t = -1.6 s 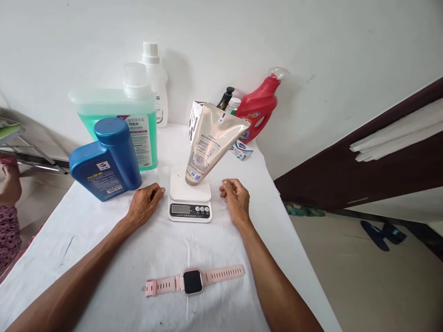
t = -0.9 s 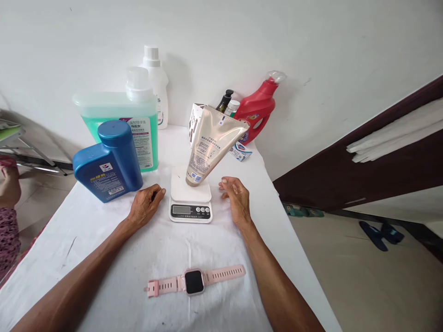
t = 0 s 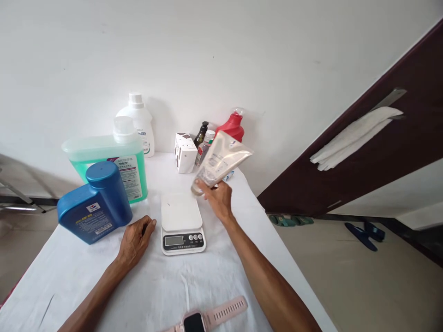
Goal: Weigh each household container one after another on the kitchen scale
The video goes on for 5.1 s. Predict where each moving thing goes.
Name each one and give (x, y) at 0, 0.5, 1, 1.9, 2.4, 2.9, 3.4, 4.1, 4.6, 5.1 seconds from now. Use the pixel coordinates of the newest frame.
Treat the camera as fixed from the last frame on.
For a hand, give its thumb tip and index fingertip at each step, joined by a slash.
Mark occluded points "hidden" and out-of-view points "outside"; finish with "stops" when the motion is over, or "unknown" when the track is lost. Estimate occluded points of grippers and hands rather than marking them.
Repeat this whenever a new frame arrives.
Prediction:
beige squeeze tube: (219, 160) (211, 149) (206, 146) stops
blue plastic bottle: (95, 207) (95, 207) (95, 207) (96, 213) (179, 180) (192, 188) stops
right hand: (196, 180)/(202, 186) (198, 165)/(203, 165) (195, 169)/(205, 163) (71, 220)/(90, 202) (159, 186)/(171, 168) (182, 188)/(189, 178) (230, 211)/(220, 215) (221, 212)/(216, 218) (214, 210)/(217, 204) (189, 195)/(197, 178)

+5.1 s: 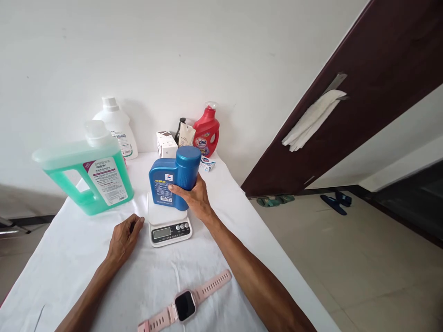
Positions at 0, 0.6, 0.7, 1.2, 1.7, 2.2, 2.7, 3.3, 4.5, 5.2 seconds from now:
blue plastic bottle: (174, 180) (239, 169) (237, 166) (219, 164) (209, 159) stops
clear jug of green liquid: (90, 172) (90, 172) (90, 172) (90, 172) (90, 172) (90, 172) (96, 173) (98, 173) (163, 167) (164, 171)
left hand: (144, 218)/(135, 231) (145, 216)/(136, 230) (146, 216)/(136, 230) (146, 216)/(136, 230) (144, 217)/(137, 230) (112, 206)/(108, 211) (79, 170)/(76, 186) (78, 177)/(61, 205) (148, 174)/(143, 186) (124, 200)/(130, 210)
right hand: (168, 187)/(177, 171) (229, 167)/(244, 165) (228, 165)/(243, 164) (213, 164)/(224, 157) (203, 162)/(214, 155) (196, 192)/(203, 192) (163, 245)/(183, 248) (206, 201)/(212, 223) (210, 197)/(211, 218) (203, 200)/(204, 221)

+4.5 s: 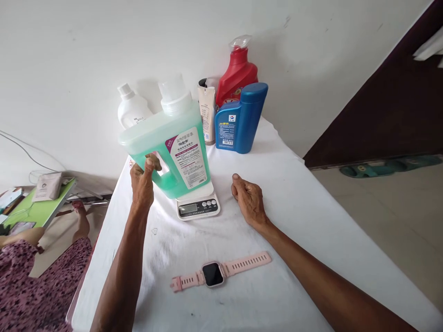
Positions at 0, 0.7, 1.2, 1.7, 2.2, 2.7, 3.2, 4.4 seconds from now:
clear jug of green liquid: (170, 148) (172, 151) (172, 151) (171, 151) (202, 128) (275, 120) (255, 122) (249, 125)
pink wet wipes pack: (144, 158) (144, 158) (144, 158) (144, 158) (144, 158) (144, 158) (144, 158) (133, 167)
left hand: (148, 157)/(154, 169) (149, 183)/(158, 190) (151, 182)/(158, 192) (123, 148)/(141, 155) (171, 108)/(159, 141) (252, 93)/(227, 124) (229, 103)/(234, 116) (136, 171)/(131, 175)
right hand: (234, 173)/(240, 196) (226, 178)/(231, 199) (228, 176)/(233, 198) (227, 181)/(240, 199) (217, 217)/(232, 225) (219, 215)/(234, 222) (222, 204)/(238, 219) (222, 194)/(238, 208)

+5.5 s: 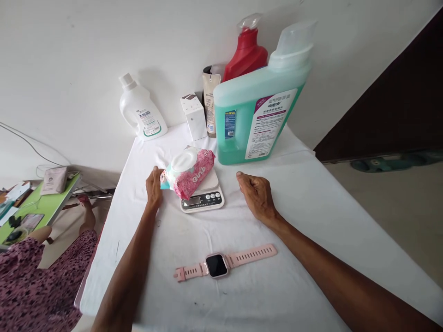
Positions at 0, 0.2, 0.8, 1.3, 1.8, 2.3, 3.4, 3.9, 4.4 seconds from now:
pink wet wipes pack: (189, 172) (189, 172) (189, 172) (190, 170) (182, 167) (251, 173) (270, 172) stops
white detergent bottle: (142, 111) (142, 111) (142, 111) (142, 111) (142, 111) (142, 111) (142, 111) (140, 109) (118, 116)
left hand: (157, 163)/(165, 173) (163, 168)/(163, 181) (151, 167)/(167, 175) (199, 184)/(175, 156) (181, 167)/(169, 166) (251, 178)/(227, 161) (136, 109)/(119, 112) (138, 111)/(135, 120) (119, 122)/(113, 134)
right hand: (239, 172)/(253, 189) (236, 173)/(251, 189) (234, 173)/(248, 190) (234, 174)/(249, 187) (234, 175)/(249, 187) (250, 267)/(302, 275) unknown

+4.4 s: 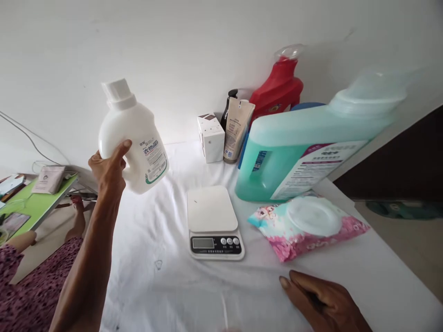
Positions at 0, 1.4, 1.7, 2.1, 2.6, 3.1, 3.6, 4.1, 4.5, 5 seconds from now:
white detergent bottle: (133, 143) (199, 172) (199, 172) (199, 172) (199, 172) (199, 172) (199, 172) (196, 180) (209, 194) (309, 268)
left hand: (131, 141)/(121, 153) (168, 178)/(170, 195) (140, 175)/(165, 189) (131, 174)/(160, 183) (162, 184)/(169, 198) unknown

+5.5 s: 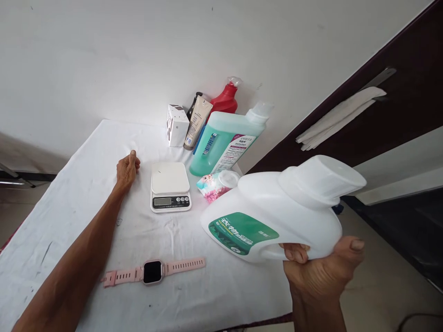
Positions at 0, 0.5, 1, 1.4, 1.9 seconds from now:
white detergent bottle: (277, 214) (263, 193) (267, 189) stops
left hand: (135, 151)/(139, 166) (135, 151)/(139, 166) (135, 151)/(138, 166) (173, 133)/(163, 131) (186, 123)/(173, 111)
right hand: (348, 232)/(316, 250) (330, 197)/(297, 213) (354, 212)/(320, 201) (197, 229)/(204, 244) (192, 223)/(197, 238)

